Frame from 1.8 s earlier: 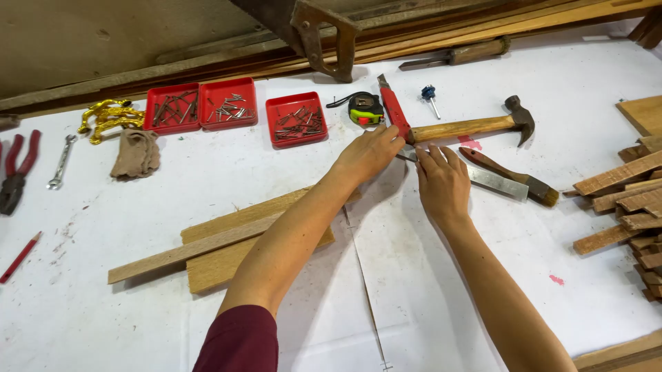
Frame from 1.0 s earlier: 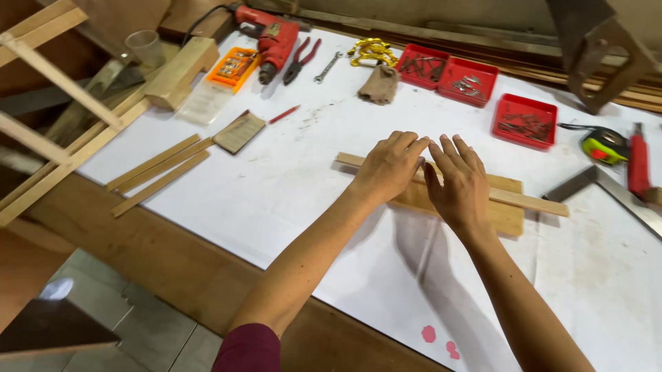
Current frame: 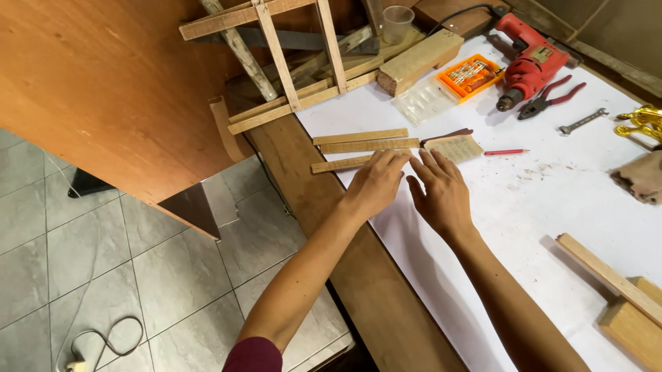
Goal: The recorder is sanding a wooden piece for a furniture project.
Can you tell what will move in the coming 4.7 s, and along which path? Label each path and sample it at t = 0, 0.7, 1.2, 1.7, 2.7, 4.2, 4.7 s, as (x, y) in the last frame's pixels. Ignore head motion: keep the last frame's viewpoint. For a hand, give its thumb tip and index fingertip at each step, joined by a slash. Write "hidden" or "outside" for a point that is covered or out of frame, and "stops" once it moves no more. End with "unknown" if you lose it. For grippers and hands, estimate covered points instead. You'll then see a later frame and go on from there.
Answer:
short wooden strip: (357, 162) (357, 162) (366, 166) (380, 164) (555, 246) outside outside
left hand: (401, 173)/(408, 156) (344, 162)/(349, 158) (351, 168)/(355, 161) (355, 159)/(370, 163) (531, 255)/(570, 223) outside outside
right hand: (411, 178)/(412, 155) (372, 172)/(368, 158) (378, 165)/(377, 162) (397, 165)/(386, 149) (580, 249)/(586, 221) outside outside

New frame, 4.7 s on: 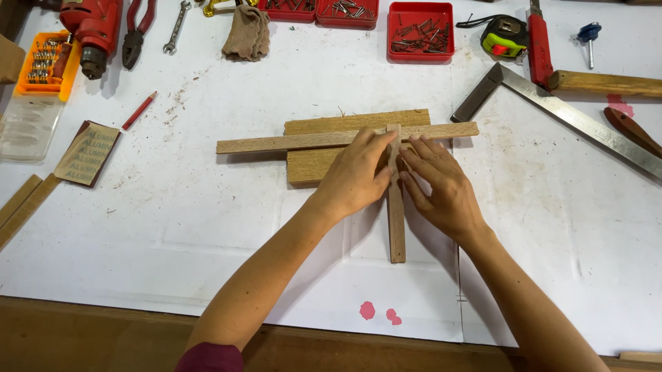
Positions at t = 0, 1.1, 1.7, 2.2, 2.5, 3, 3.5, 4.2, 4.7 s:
short wooden strip: (396, 194) (392, 192) (392, 192) (386, 193) (382, 193) (389, 196) (388, 194) (382, 193) (385, 186)
long wooden strip: (346, 138) (346, 138) (346, 138) (331, 124) (330, 122) (333, 123) (333, 125) (332, 125) (344, 116)
left hand: (388, 173)/(391, 131) (377, 195)/(382, 102) (362, 180)/(381, 99) (384, 143)/(393, 127) (382, 141)/(403, 130) (380, 150)/(387, 138) (390, 170)/(385, 131) (385, 163)/(382, 127) (389, 157)/(387, 119)
right hand: (406, 175)/(404, 150) (413, 181)/(403, 104) (405, 170)/(403, 104) (410, 141)/(399, 122) (410, 139)/(401, 119) (410, 137)/(403, 119) (399, 149)/(400, 120) (398, 141)/(395, 120) (403, 136)/(398, 112)

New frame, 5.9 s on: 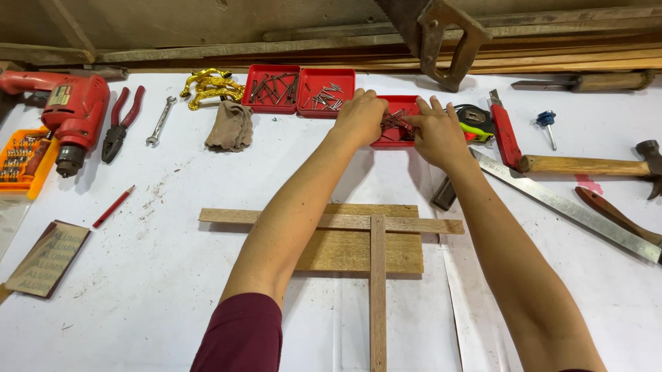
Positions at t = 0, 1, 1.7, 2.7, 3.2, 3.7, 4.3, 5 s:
claw hammer with wooden handle: (600, 166) (600, 166) (600, 166) (600, 166) (600, 166) (564, 181) (518, 143) (358, 202)
small metal nail: hidden hidden (389, 101) (484, 171) (595, 208) (615, 214) (529, 175) (376, 220)
left hand: (374, 126)/(384, 115) (369, 117)/(377, 117) (385, 103)/(384, 103) (482, 183)/(471, 179) (574, 198)/(578, 187) (562, 194)/(601, 170) (527, 159)/(509, 142) (356, 226)/(355, 200)
right hand: (418, 129)/(402, 120) (418, 133)/(401, 121) (404, 114)/(395, 99) (489, 175)/(488, 172) (602, 212)/(603, 210) (615, 216)/(615, 213) (532, 180)/(537, 177) (385, 228)/(381, 220)

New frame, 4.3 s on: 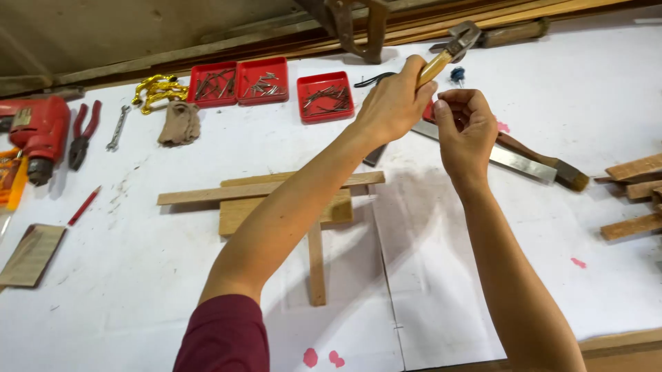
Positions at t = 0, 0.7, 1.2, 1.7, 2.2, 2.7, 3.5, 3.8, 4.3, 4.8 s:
short wooden strip: (316, 248) (316, 248) (301, 227) stops
claw hammer with wooden handle: (426, 73) (304, 154) (308, 159) (307, 161) (307, 162) (307, 162) (305, 163) stops
small metal nail: (438, 98) (324, 168) hidden hidden hidden hidden hidden hidden hidden hidden
left hand: (434, 84)/(419, 75) (308, 176)/(303, 153) (301, 182)/(302, 160) (299, 184)/(300, 161) (303, 185)/(300, 162) (299, 184)/(300, 163) (296, 182)/(300, 160) (297, 181)/(300, 160) (303, 182)/(298, 160) (307, 174)/(297, 156)
right hand: (440, 102)/(444, 98) (333, 173)/(329, 167) (332, 172)/(325, 163) (319, 170)/(322, 160) (320, 172)/(320, 160) (318, 172)/(318, 164) (321, 177)/(314, 166) (315, 171)/(312, 163) stops

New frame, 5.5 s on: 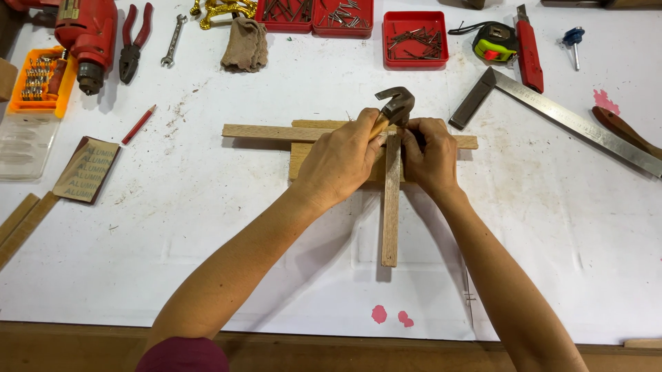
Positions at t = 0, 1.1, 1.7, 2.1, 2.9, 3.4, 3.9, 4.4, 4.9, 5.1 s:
claw hammer with wooden handle: (375, 129) (378, 136) (376, 131) (372, 129) (356, 183) (359, 183) (349, 169) (374, 131) (380, 133) (380, 135)
long wooden strip: (326, 134) (326, 134) (326, 134) (326, 134) (339, 137) stops
left hand: (384, 140)/(375, 117) (384, 144)/(376, 120) (382, 141)/(373, 119) (382, 139)/(373, 108) (380, 156)/(366, 146) (382, 156)/(369, 147) (376, 145)/(362, 133) (388, 137)/(374, 118) (381, 144)/(371, 123) (379, 145)/(371, 121)
right hand: (403, 131)/(407, 128) (407, 131)/(410, 126) (405, 131)/(406, 126) (402, 132)/(405, 129) (406, 147)/(404, 131) (405, 147)/(404, 132) (399, 135)/(402, 130) (401, 134)/(405, 130) stops

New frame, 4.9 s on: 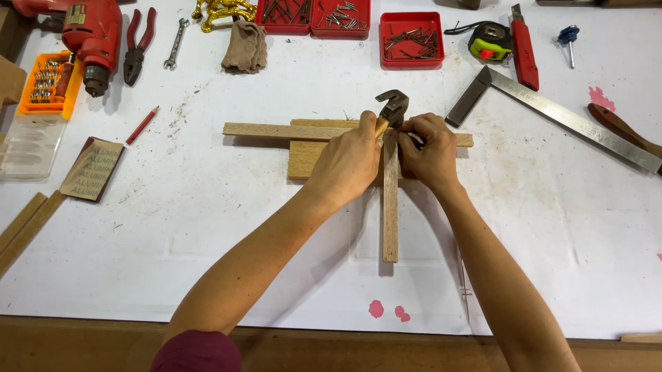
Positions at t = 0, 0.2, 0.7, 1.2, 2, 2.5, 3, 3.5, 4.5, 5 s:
short wooden strip: (391, 195) (391, 195) (390, 195) (392, 197) (387, 194) (388, 193) (387, 191) (391, 193) (398, 174) (398, 174)
claw hammer with wooden handle: (376, 131) (377, 134) (376, 134) (363, 128) (351, 128) (373, 131) (373, 130) (375, 133) (543, 111) (579, 91)
long wooden strip: (333, 133) (334, 134) (332, 134) (325, 135) (318, 131) (330, 133) (330, 131) (333, 132) (341, 128) (341, 128)
left hand: (377, 142)/(368, 122) (376, 144)/(367, 121) (377, 147)/(366, 126) (369, 137)/(358, 121) (360, 143)/(347, 122) (376, 139)/(365, 127) (374, 140)/(365, 124) (375, 145)/(368, 127) (542, 121)/(549, 94) (622, 94)/(630, 73)
right hand: (401, 134)/(404, 129) (401, 135)/(403, 128) (401, 135)/(402, 130) (401, 136)/(403, 130) (398, 142)/(395, 127) (399, 142)/(397, 128) (400, 141)/(401, 124) (403, 141)/(402, 126) (542, 138)/(579, 110) (632, 109)/outside

